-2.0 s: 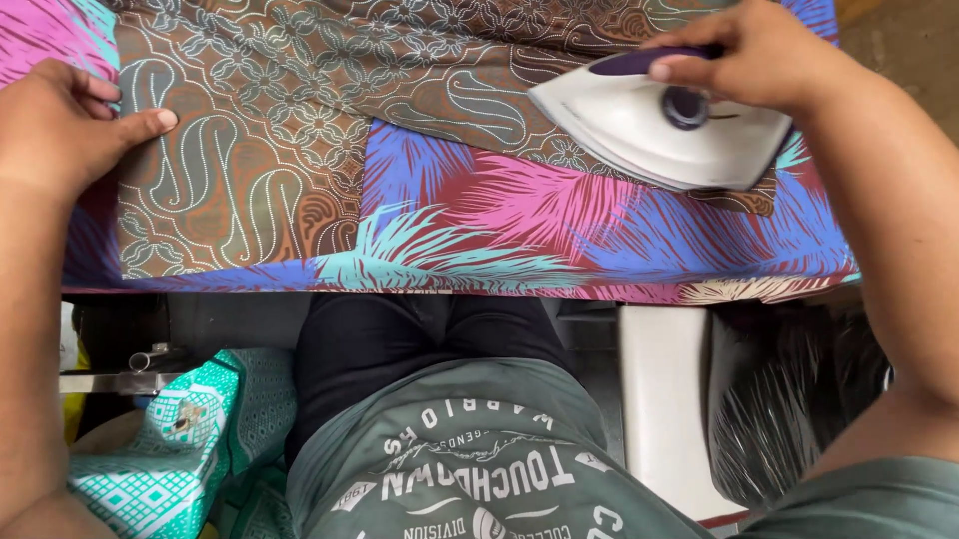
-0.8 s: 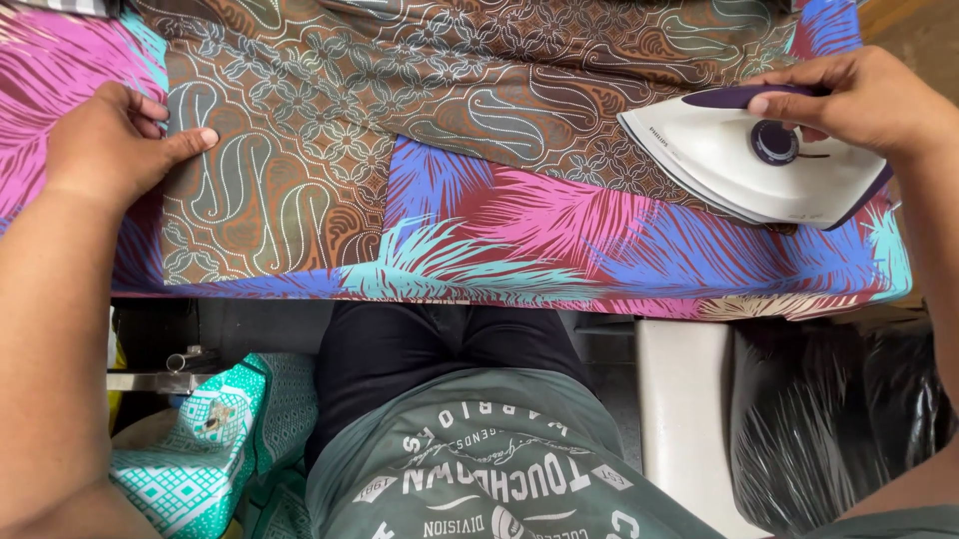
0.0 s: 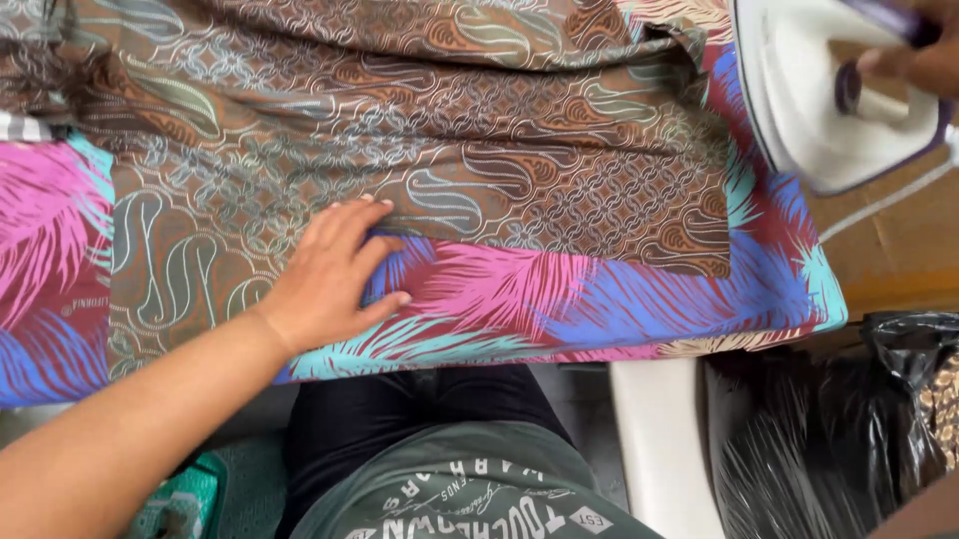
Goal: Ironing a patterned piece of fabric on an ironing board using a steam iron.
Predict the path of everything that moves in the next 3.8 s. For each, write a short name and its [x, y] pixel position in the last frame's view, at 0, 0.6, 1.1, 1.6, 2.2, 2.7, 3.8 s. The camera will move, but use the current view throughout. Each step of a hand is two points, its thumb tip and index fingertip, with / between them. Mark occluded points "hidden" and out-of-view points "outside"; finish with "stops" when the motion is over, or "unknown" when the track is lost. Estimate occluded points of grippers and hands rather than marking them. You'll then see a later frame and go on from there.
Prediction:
white and purple steam iron: [839, 90] outside outside outside stops
brown batik patterned shirt: [397, 135] [397, 135] [397, 135] [397, 135] [397, 135] [425, 140] [419, 144]
left hand: [406, 299]/[396, 248] [458, 255]/[451, 199] [456, 253]/[451, 194] [452, 254]/[447, 197] [264, 209]/[244, 186] [170, 226]/[137, 240] [98, 247]/[148, 213]
right hand: [862, 56]/[876, 24] outside outside outside [641, 215]/[656, 159] [672, 264]/[692, 213] [667, 259]/[671, 227]

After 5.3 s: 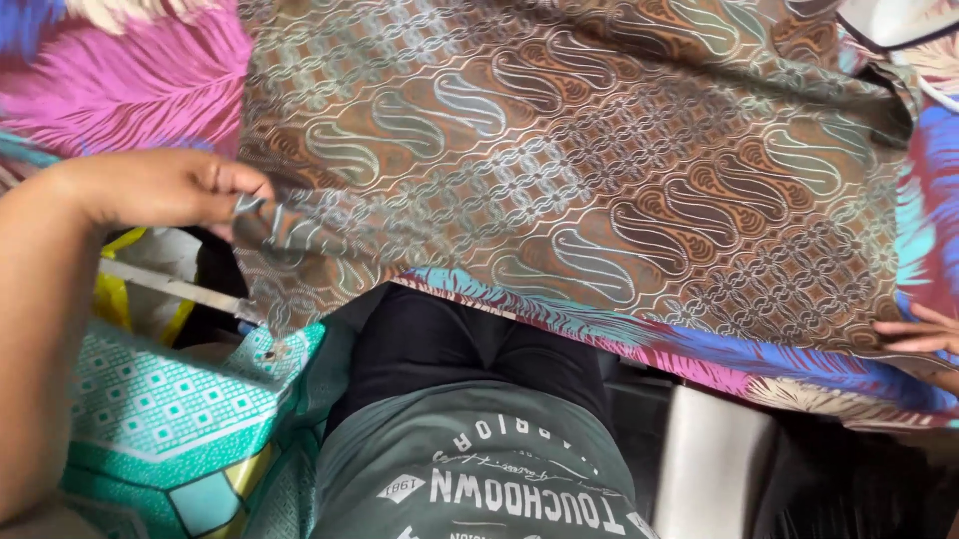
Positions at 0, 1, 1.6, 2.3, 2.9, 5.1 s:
brown batik patterned shirt: [562, 157] [533, 158] [549, 151] [553, 165] [553, 165] [581, 66]
left hand: [258, 226]/[271, 233] [251, 89]/[227, 96] [252, 47]/[244, 43] [443, 146]/[448, 100] [416, 268]/[380, 217] [274, 56]/[241, 47]
right hand: [903, 354]/[883, 332] [832, 218]/[864, 187] [787, 176]/[809, 143] [724, 222]/[743, 171] [712, 359]/[719, 284] [856, 221]/[871, 219]

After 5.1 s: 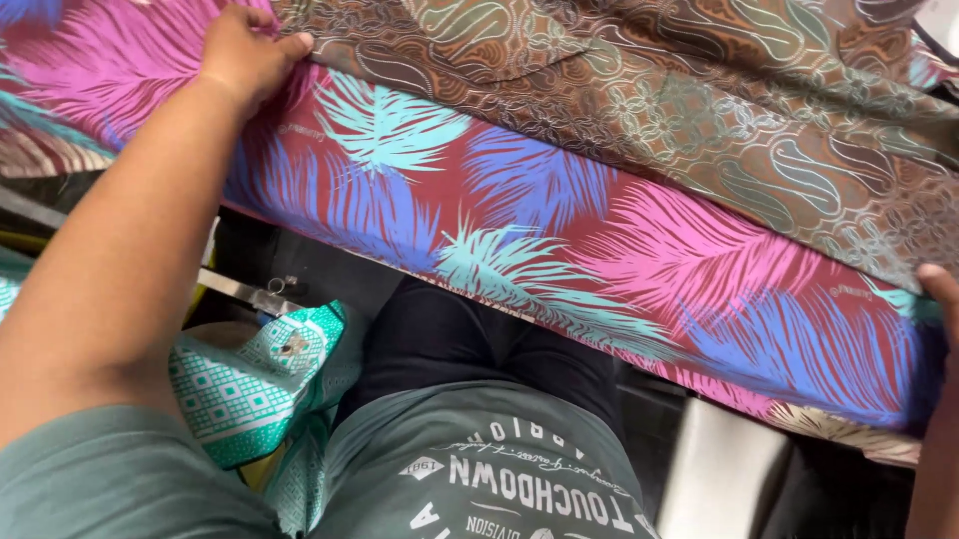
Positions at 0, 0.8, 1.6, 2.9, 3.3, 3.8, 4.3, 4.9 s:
brown batik patterned shirt: [644, 75] [606, 96] [614, 157] [599, 138] [600, 136] [581, 153] [592, 145] [596, 132]
left hand: [312, 38]/[279, 26] [279, 2]/outside [271, 107]/[259, 104] [259, 153]/[244, 115] [255, 158]/[233, 118] [398, 139]/[373, 107] [577, 139]/[557, 120] [656, 212]/[674, 180]
right hand: [924, 260]/[939, 257] [946, 256]/outside [839, 310]/[851, 282] [500, 267]/[474, 214] [506, 262]/[481, 219] [740, 226]/[752, 188] [900, 255]/[917, 244] [952, 229]/outside

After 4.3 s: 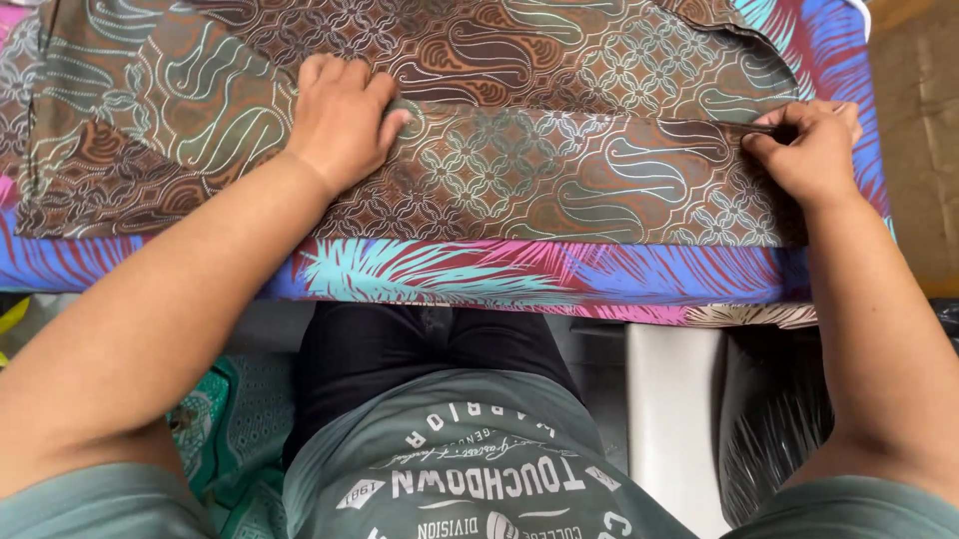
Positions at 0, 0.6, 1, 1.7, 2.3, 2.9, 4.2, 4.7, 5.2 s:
brown batik patterned shirt: [435, 112] [431, 100] [429, 98] [433, 109] [433, 109] [429, 113] [459, 103] stops
left hand: [409, 112]/[384, 97] [507, 163]/[516, 126] [692, 207]/[705, 146] [714, 205]/[725, 142] [716, 205]/[728, 137] [713, 209]/[726, 144] [470, 232]/[476, 165] [296, 276]/[311, 208] [123, 169]/[55, 119]
right hand: [749, 137]/[760, 122] [786, 100]/[796, 105] [770, 118]/[802, 109] [773, 103]/[786, 85] [806, 75]/[827, 82] [778, 95]/[802, 95] [726, 153]/[756, 107] unknown

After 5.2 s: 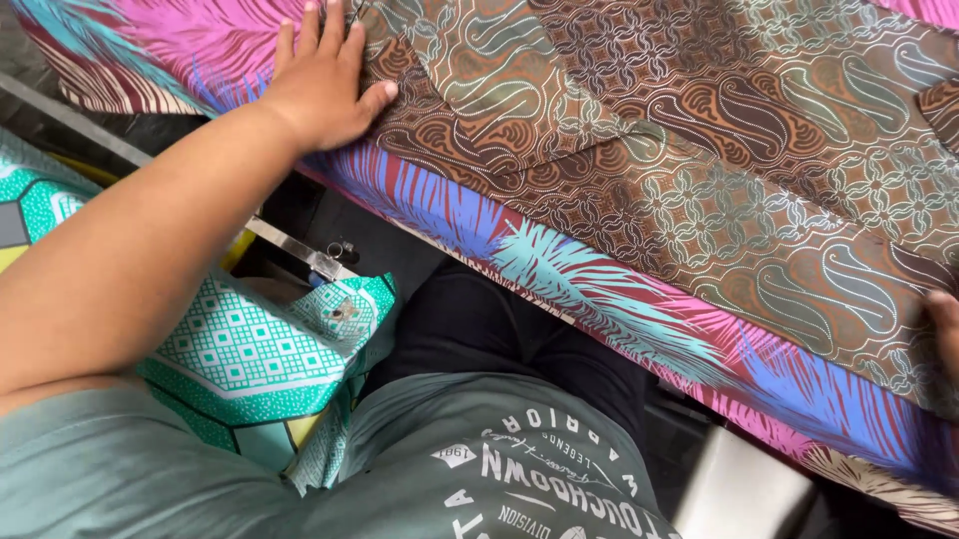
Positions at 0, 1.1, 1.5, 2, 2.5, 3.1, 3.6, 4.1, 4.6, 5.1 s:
brown batik patterned shirt: [682, 135] [689, 120] [689, 123] [697, 123] [695, 127] [681, 109] stops
left hand: [397, 84]/[362, 22] outside [470, 55]/[438, 39] [476, 14]/outside [479, 20]/outside [585, 151]/[579, 86] [561, 77]/[513, 11] [706, 136]/[714, 98] [790, 130]/[795, 80] [762, 98]/[773, 53]
right hand: [933, 285]/[916, 279] [665, 77]/[672, 75] [626, 165]/[620, 148] [631, 138]/[656, 112] [625, 137]/[649, 107] [611, 211]/[627, 147] [937, 283]/outside [838, 187]/[856, 141] [819, 145]/[837, 96] [815, 148]/[821, 119]

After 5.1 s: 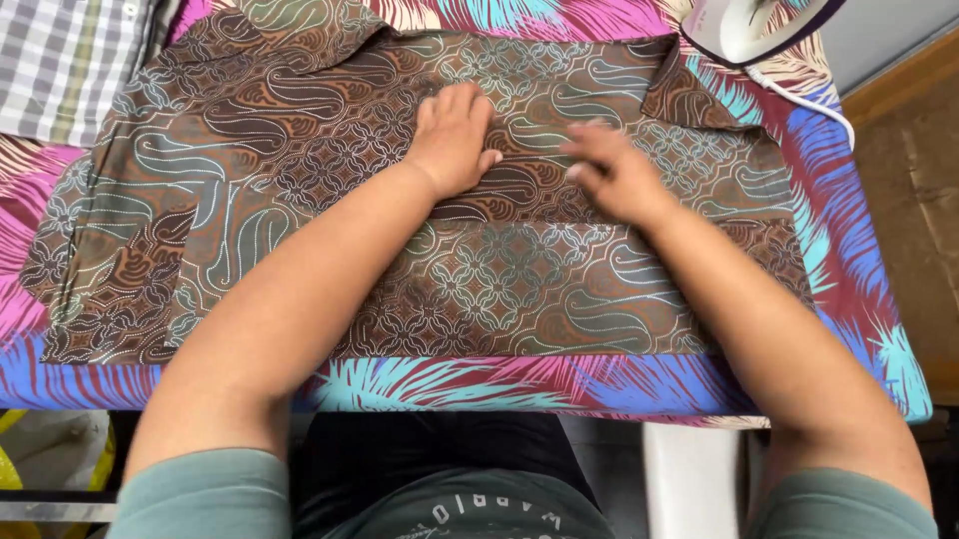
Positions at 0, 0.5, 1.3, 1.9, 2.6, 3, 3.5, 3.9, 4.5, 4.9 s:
white and purple steam iron: [749, 25] [749, 25] [749, 25] [749, 25] [819, 14] [732, 97] [599, 138] [539, 124] [625, 81] [730, 92]
left hand: [499, 157]/[489, 119] [452, 154]/[443, 108] [421, 124]/[394, 76] [424, 116]/[394, 67] [424, 116]/[394, 67] [424, 121]/[394, 73] [423, 124]/[394, 75] [415, 116]/[392, 75] stops
right hand: [570, 172]/[561, 148] [515, 111]/[507, 75] [578, 118]/[580, 81] [724, 100]/[738, 87] outside [785, 65]/[783, 20] [645, 137]/[630, 96] [583, 110]/[572, 70] [629, 33]/[684, 30] [750, 47]/[779, 23]

